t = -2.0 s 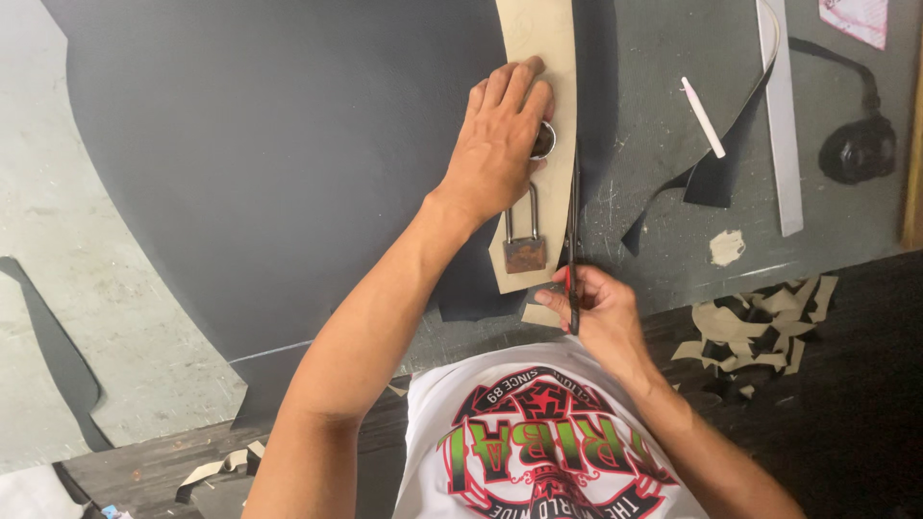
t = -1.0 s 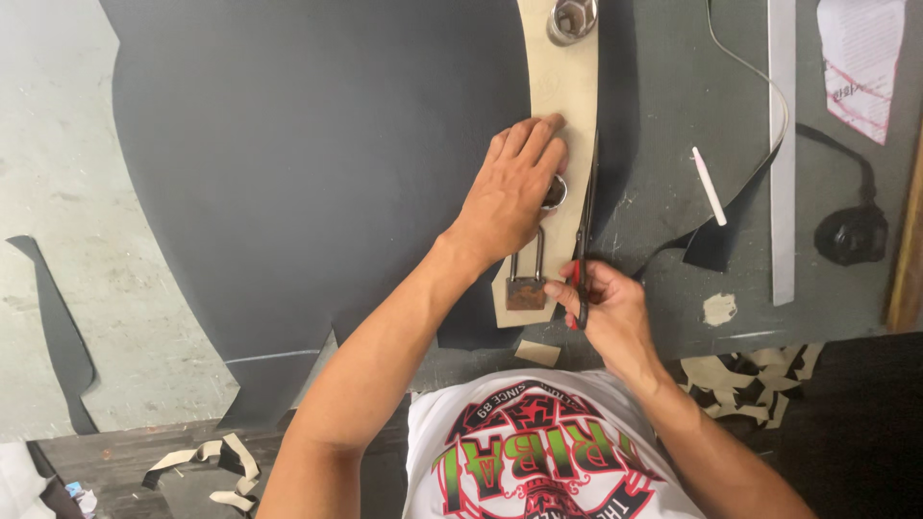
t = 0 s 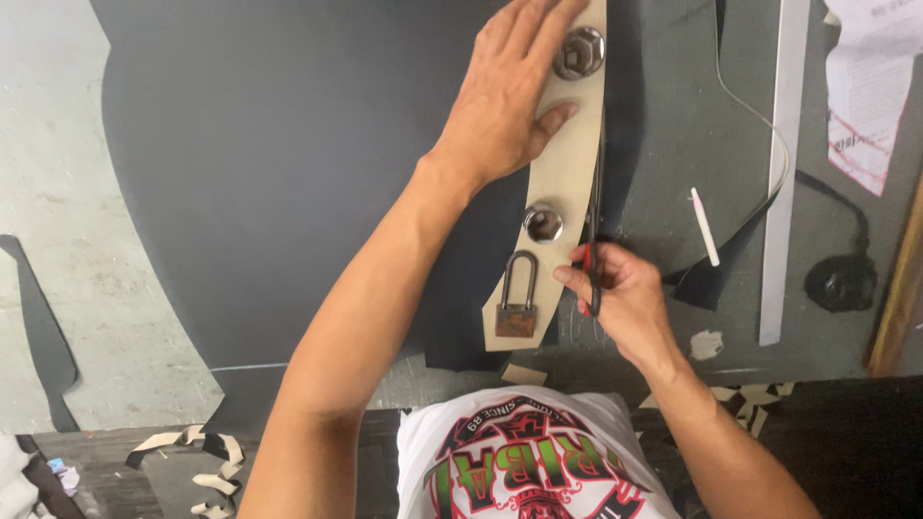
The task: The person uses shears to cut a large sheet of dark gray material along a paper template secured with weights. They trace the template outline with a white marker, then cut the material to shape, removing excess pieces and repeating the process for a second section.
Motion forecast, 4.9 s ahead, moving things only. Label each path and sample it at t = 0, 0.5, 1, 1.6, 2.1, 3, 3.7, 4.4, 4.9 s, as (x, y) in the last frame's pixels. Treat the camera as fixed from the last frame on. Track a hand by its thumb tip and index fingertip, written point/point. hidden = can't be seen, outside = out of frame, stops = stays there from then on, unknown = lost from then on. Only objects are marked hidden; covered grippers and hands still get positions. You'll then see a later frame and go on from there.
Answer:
red and black handled shears: (593, 231) (599, 206) (603, 170) (609, 135) (608, 102) (621, 37) (631, 7) outside outside
left hand: (569, 109)/outside (573, 86)/(572, 19) (571, 82)/(569, 15) (572, 80)/(566, 8) (564, 79)/(560, 8) (565, 74)/(557, 5) (578, 52)/(547, 7) outside outside
right hand: (561, 274)/(570, 263) (563, 254)/(574, 242) (570, 224)/(579, 214) (575, 192)/(584, 185) (582, 163)/(589, 158) (602, 113)/(613, 106) (631, 91)/(633, 73) (648, 61)/(647, 40) (640, 38)/(651, 17)

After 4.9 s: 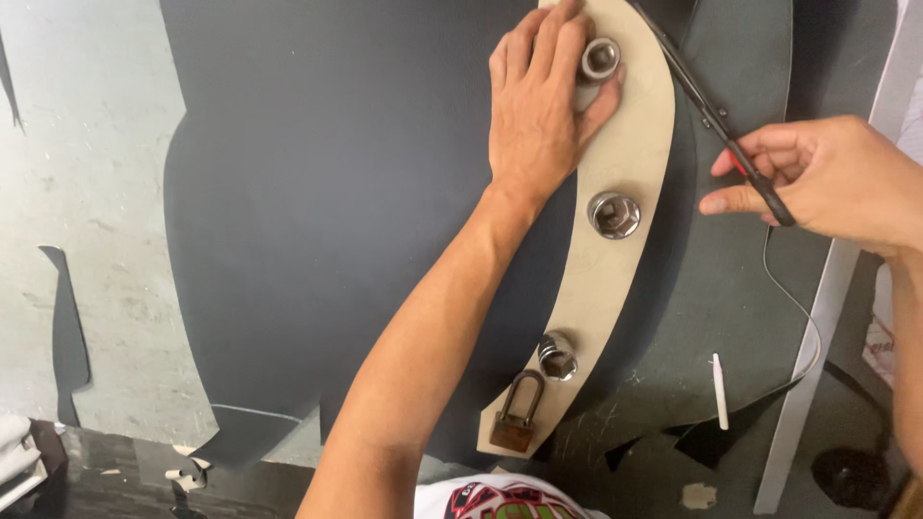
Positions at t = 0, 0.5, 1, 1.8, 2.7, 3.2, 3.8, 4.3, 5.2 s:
red and black handled shears: (712, 118) (723, 88) (726, 53) (738, 17) (753, 112) (797, 320) (564, 446) (507, 452) (487, 445)
rusty padlock: (515, 421) (515, 421) (515, 421) (515, 421) (515, 421) (515, 421) (515, 421) (515, 421) (561, 415)
short chrome socket: (557, 356) (557, 356) (557, 356) (557, 356) (557, 356) (557, 356) (557, 356) (565, 340) (602, 328)
large chrome socket: (614, 215) (614, 215) (614, 215) (614, 215) (614, 215) (614, 215) (638, 164) (655, 183) hidden
left hand: (616, 76)/(590, 23) (618, 71)/(594, 20) (615, 68)/(587, 23) (619, 73)/(592, 16) (618, 69)/(583, 24) (599, 39)/outside (622, 185)/(662, 140) (544, 347)/(585, 332) (510, 399)/(557, 422)
right hand: (711, 212)/(728, 188) (737, 184)/(746, 147) (757, 148)/(764, 109) (764, 107)/(766, 60) (753, 205)/(775, 166) (758, 386)/(771, 367) (534, 493)/(547, 474) (476, 498)/(488, 481) (451, 484)/(465, 474)

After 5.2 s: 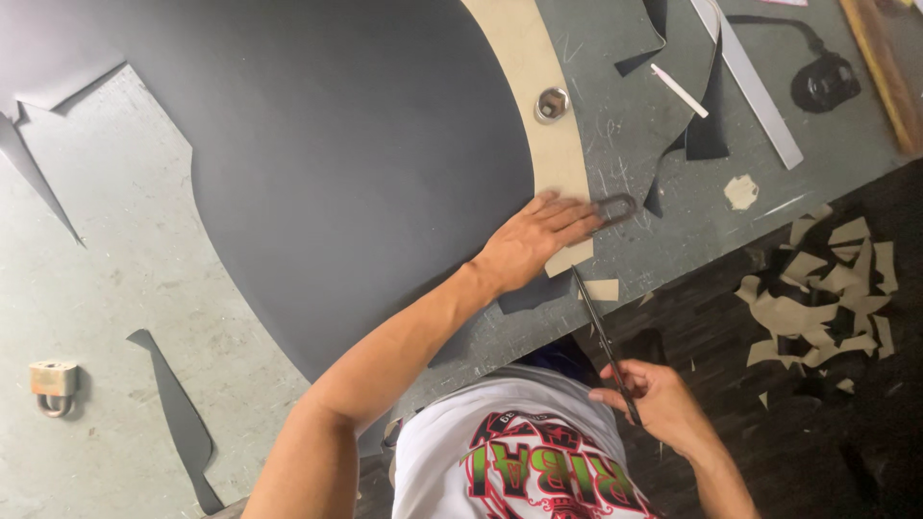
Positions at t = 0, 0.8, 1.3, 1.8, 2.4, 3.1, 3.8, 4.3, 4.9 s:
red and black handled shears: (601, 340) (555, 319) (538, 302) (542, 302) (554, 273) (566, 252) (566, 229) (562, 228) (557, 211)
large dark gray sheet: (353, 144) (353, 144) (370, 165) (379, 162) (384, 161) (383, 151) (366, 154) (364, 160) (343, 170)
left hand: (555, 240)/(598, 211) (507, 272)/(512, 235) (509, 272)/(518, 242) (512, 274)/(523, 244) (516, 279)/(526, 254) (518, 276)/(530, 254) (522, 131)/(530, 95) (517, 174)/(493, 150) (532, 209)/(496, 185)
right hand: (593, 397)/(604, 384) (545, 380)/(546, 364) (509, 352)/(515, 344) (512, 349)/(519, 346) (534, 326)/(538, 317) (551, 303)/(556, 297) (558, 284)/(562, 282) (554, 279)/(559, 276) (552, 264)/(559, 259)

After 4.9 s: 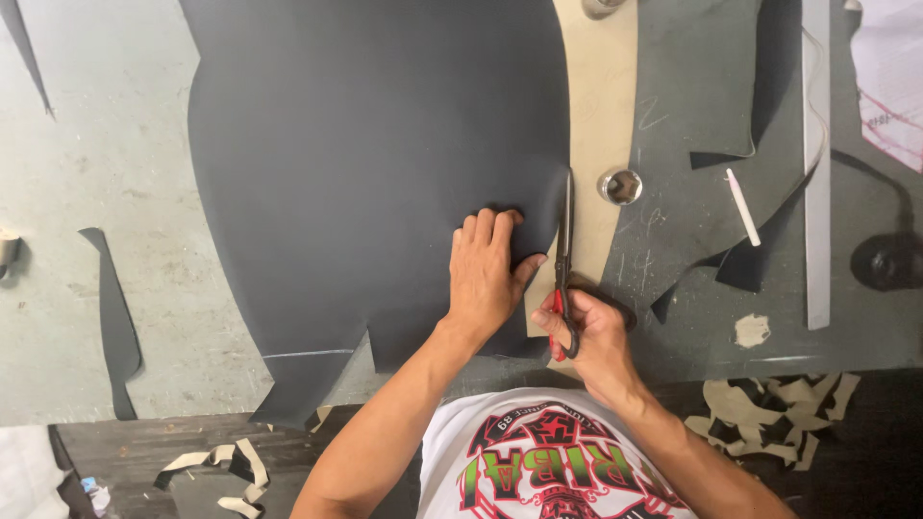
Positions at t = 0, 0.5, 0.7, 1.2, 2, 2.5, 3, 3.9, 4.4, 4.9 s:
red and black handled shears: (562, 265) (571, 244) (573, 231) (576, 204) (586, 170) (591, 137) (595, 107) (593, 56) (587, 22) (588, 0)
right hand: (537, 316)/(544, 312) (548, 298)/(552, 292) (552, 284)/(556, 281) (560, 261)/(561, 255) (573, 223)/(576, 227) (584, 190)/(586, 197) (596, 161)/(597, 170) (594, 121)/(597, 118) (593, 91)/(598, 85) (603, 74)/(606, 60)

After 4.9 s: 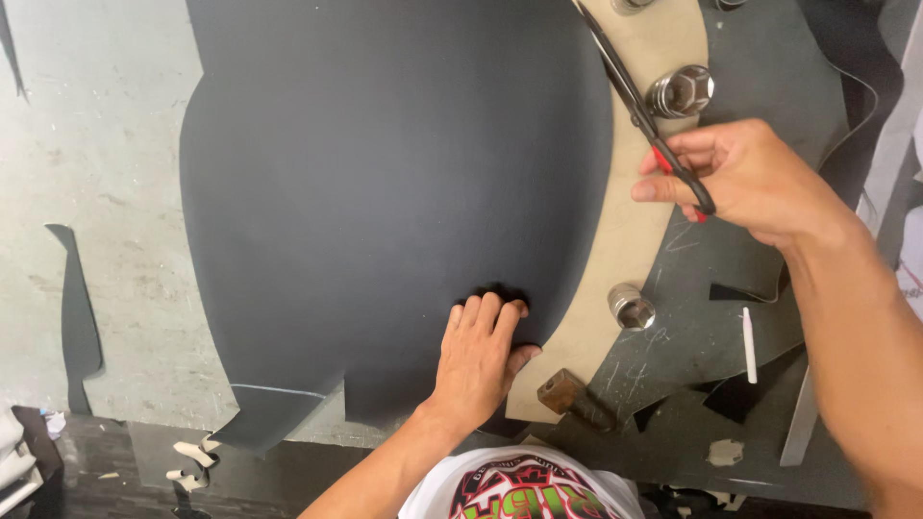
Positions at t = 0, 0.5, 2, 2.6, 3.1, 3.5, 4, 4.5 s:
red and black handled shears: (643, 118) (642, 102) (562, 106) (563, 68) (569, 68) (655, 105) (795, 186) (815, 254)
rusty padlock: (573, 398) (573, 398) (573, 398) (573, 398) (573, 398) (573, 398) (580, 385) (678, 329)
short chrome socket: (632, 308) (632, 308) (632, 308) (632, 308) (632, 308) (632, 308) (632, 308) (689, 298)
large chrome socket: (681, 92) (681, 92) (681, 92) (681, 92) (681, 92) (698, 74) (820, 94) (820, 94)
narrow chrome socket: (633, 4) (633, 4) (633, 4) (633, 4) (633, 4) outside outside outside
large dark gray sheet: (392, 209) (391, 206) (335, 180) (331, 182) (328, 196) (324, 203) (371, 215) (371, 215)
left hand: (536, 352)/(524, 311) (543, 362)/(525, 310) (411, 274)/(393, 269) (412, 276)/(393, 272) (416, 282)/(399, 277) (447, 312)/(435, 299) (559, 388)/(593, 358) (646, 337)/(686, 304)
right hand: (641, 195)/(645, 176) (646, 182)/(652, 157) (534, 152)/(546, 164) (534, 112)/(547, 128) (540, 108)/(552, 121) (614, 137)/(625, 149) (743, 248)/(812, 212) (783, 302)/(834, 281)

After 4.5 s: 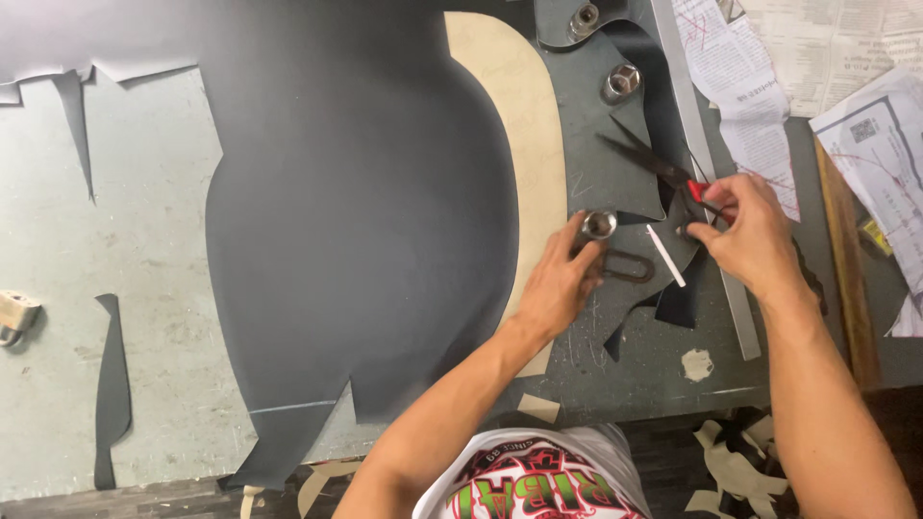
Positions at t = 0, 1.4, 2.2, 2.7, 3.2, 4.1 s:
red and black handled shears: (675, 176) (652, 175) stops
rusty padlock: (614, 267) (610, 247) stops
short chrome socket: (597, 226) (608, 210) stops
white marker: (665, 255) (581, 354) (543, 349) (555, 353) (541, 325) (581, 277)
curved beige template: (539, 180) (482, 217) (485, 224) stops
left hand: (596, 285)/(607, 241) (463, 277)/(448, 252) (522, 361)/(533, 297) (520, 361)/(531, 295) (515, 363)/(523, 281) (519, 360)/(524, 279)
right hand: (690, 229)/(712, 199) (568, 344)/(563, 344) (537, 343)/(534, 331) (545, 346)/(543, 333) (531, 318)/(526, 305) (574, 275)/(574, 266)

